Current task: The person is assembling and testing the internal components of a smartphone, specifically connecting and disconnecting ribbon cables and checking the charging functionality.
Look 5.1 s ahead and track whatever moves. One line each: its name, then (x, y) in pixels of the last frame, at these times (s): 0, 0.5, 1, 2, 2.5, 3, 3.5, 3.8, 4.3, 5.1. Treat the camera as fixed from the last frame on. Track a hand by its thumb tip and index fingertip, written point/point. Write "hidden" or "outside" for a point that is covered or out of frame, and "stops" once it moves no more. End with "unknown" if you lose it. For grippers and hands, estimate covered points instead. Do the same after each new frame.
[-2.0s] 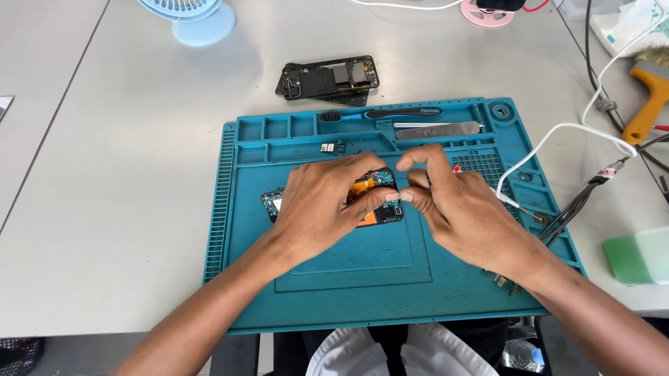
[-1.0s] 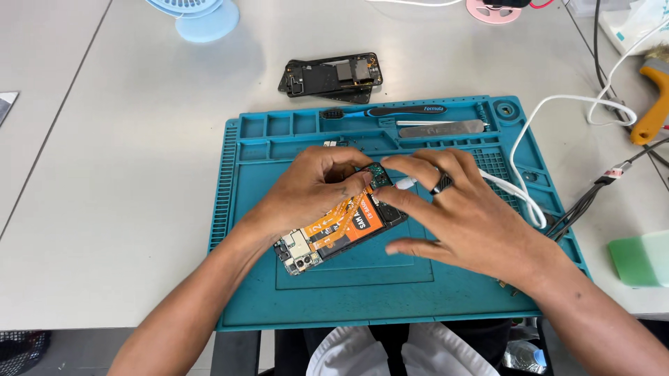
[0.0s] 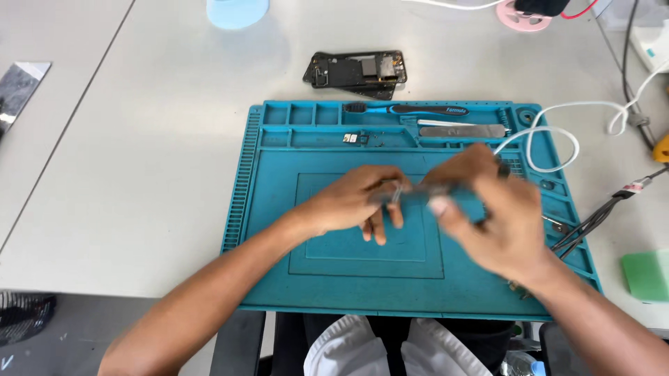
opened smartphone with orange battery: (423, 192) (502, 106) (394, 246) (396, 218) (389, 211) (392, 211) (393, 212) (397, 212) (398, 216) (408, 216)
white charging cable: (533, 131) (606, 108) (606, 105) (581, 110) (573, 122) (590, 130) (589, 127) (595, 127) (586, 126) (593, 125)
left hand: (394, 191)/(405, 180) (430, 204)/(444, 161) (423, 170)/(432, 142) (417, 176)/(436, 139) (413, 175)/(418, 139) (417, 179)/(423, 153) (420, 183)/(425, 161) (426, 185)/(427, 169) (430, 188)/(428, 174) (414, 164)/(415, 188)
right hand: (438, 198)/(440, 186) (531, 85)/(513, 58) (420, 247)/(411, 233) (389, 260)/(373, 250) (431, 145)/(427, 139) (436, 151)/(436, 146) (436, 162)/(440, 155) (437, 157)/(442, 153) (425, 169)/(428, 164) (434, 165)/(432, 159)

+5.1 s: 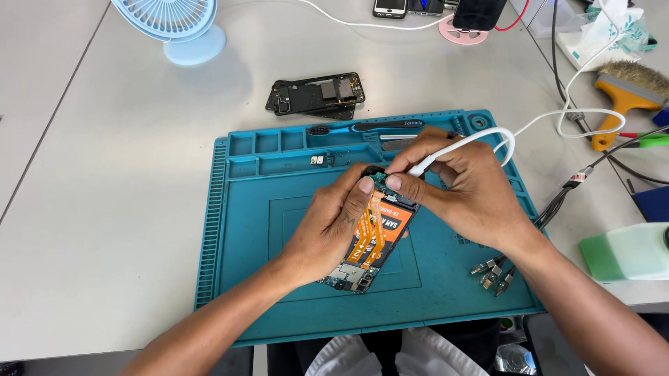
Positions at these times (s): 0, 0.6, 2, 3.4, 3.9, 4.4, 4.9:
opened smartphone with orange battery: (372, 232) (371, 232) (352, 225) (341, 258) (342, 261) (342, 256) (352, 255)
white charging cable: (520, 132) (518, 128) (462, 147) (498, 129) (488, 133) (495, 134) (470, 136)
left hand: (370, 183)/(376, 204) (373, 185)/(376, 203) (350, 164)/(366, 159) (384, 215)/(369, 227) (387, 224)/(366, 232) (387, 233)/(382, 227) (376, 219)/(370, 233)
right hand: (390, 181)/(388, 175) (389, 180)/(391, 172) (350, 250)/(350, 248) (401, 216)/(394, 213) (408, 220)/(402, 221) (404, 216)/(390, 191) (403, 227)/(394, 200)

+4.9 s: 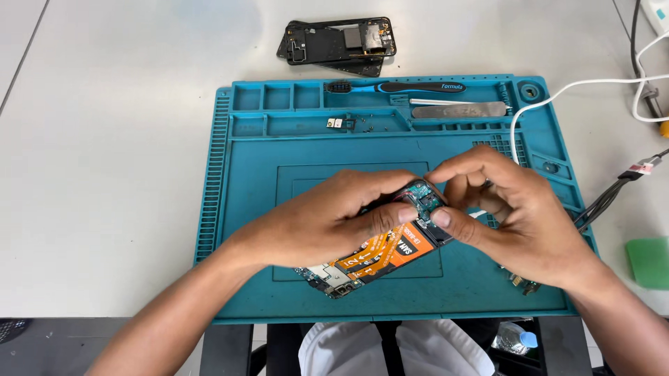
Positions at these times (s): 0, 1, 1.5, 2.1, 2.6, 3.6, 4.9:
opened smartphone with orange battery: (376, 245) (375, 252) (379, 254) (372, 254) (369, 258) (403, 185) (426, 204)
left hand: (417, 211)/(403, 224) (423, 203)/(375, 228) (417, 208)/(373, 224) (408, 210)/(365, 211) (417, 210)/(364, 217) (403, 218)/(422, 114) (429, 232)/(461, 139)
right hand: (438, 216)/(430, 182) (437, 217)/(446, 220) (439, 221)/(451, 223) (426, 214)/(441, 221) (423, 219)/(435, 221) (425, 261)/(414, 203) (444, 203)/(447, 164)

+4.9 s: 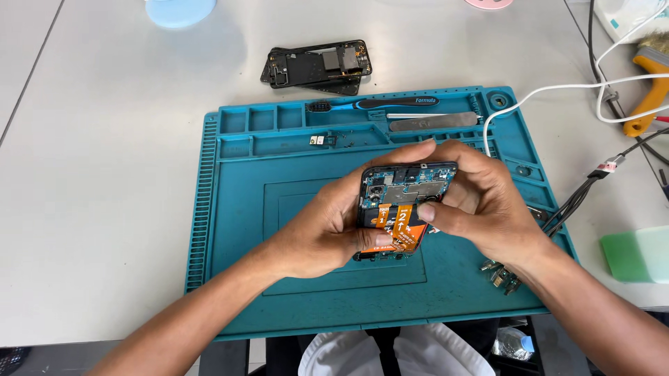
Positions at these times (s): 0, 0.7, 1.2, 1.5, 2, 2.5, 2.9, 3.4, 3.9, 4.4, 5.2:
opened smartphone with orange battery: (400, 211) (397, 209) (400, 208) (398, 206) (364, 173) (361, 167) (364, 169) (371, 172) (377, 177) (364, 169) (309, 224)
left hand: (401, 237)/(426, 149) (400, 236)/(422, 147) (400, 234)/(425, 145) (403, 229)/(422, 142) (376, 194)/(359, 102) (367, 185)/(349, 99) (373, 188)/(358, 103) (381, 196)/(375, 107) (383, 200)/(385, 121) (361, 196)/(360, 91) (281, 273)/(266, 199)
right hand: (419, 209)/(419, 172) (421, 206)/(416, 177) (420, 199)/(420, 165) (416, 193)/(417, 167) (398, 215)/(393, 150) (404, 212)/(390, 151) (403, 208)/(392, 160) (409, 175)/(402, 157) (422, 150)/(436, 159) (472, 192)/(468, 180) (442, 229)/(434, 224)

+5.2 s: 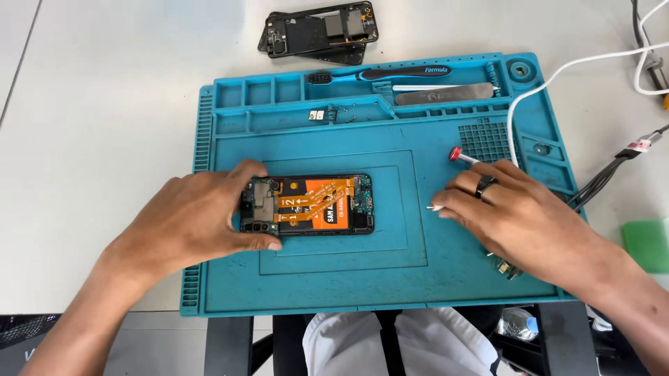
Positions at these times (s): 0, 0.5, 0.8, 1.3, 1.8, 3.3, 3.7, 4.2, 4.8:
opened smartphone with orange battery: (307, 205) (317, 212) (304, 213) (328, 206) (401, 199) (410, 199) stops
white charging cable: (520, 98) (499, 83) (498, 89) (504, 86) (532, 94) (551, 89) stops
left hand: (277, 255)/(262, 179) (328, 254)/(365, 183) (250, 236)/(286, 157) (268, 252)/(298, 173) (339, 236)/(363, 210) (344, 229)/(367, 208) (348, 225)/(367, 212) (352, 234)/(368, 215) (366, 225)/(384, 198)
right hand: (447, 213)/(439, 207) (448, 173)/(408, 169) (447, 178)/(414, 163) (450, 182)/(431, 162) (480, 198)/(467, 175) (492, 190)/(482, 180) (503, 193)/(488, 186) stops

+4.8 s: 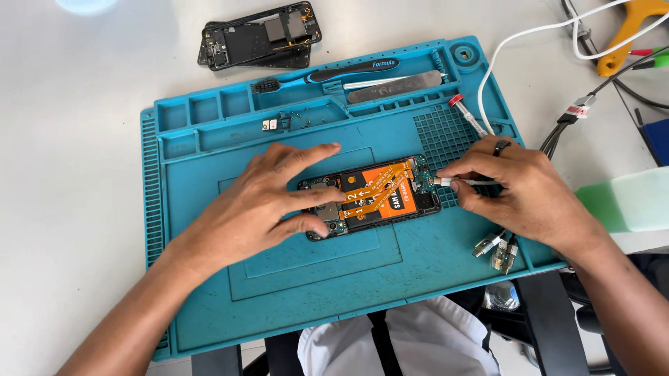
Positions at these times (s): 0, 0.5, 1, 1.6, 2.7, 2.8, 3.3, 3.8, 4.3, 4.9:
opened smartphone with orange battery: (369, 197) (386, 198) (356, 205) (356, 204) (348, 204) (350, 202) (357, 202) stops
white charging cable: (489, 69) (481, 58) (476, 64) (479, 61) (495, 35) stops
red-capped precision screwdriver: (475, 124) (475, 124) (475, 124) (475, 124) (434, 164) (441, 164) (402, 96) (373, 90) (370, 93) (367, 92)
left hand: (327, 232)/(341, 202) (401, 239)/(417, 187) (368, 243)/(386, 197) (368, 241)/(387, 199) (366, 246)/(381, 199) (366, 244)/(382, 198) (370, 244)/(386, 199) stops
right hand: (453, 183)/(440, 174) (487, 183)/(439, 176) (467, 182)/(416, 185) (442, 186)/(414, 188) (423, 150)/(423, 126) (453, 151)/(433, 145) (411, 101)/(404, 106) (389, 97)/(368, 84) (386, 108)/(361, 77) (390, 112)/(358, 78)

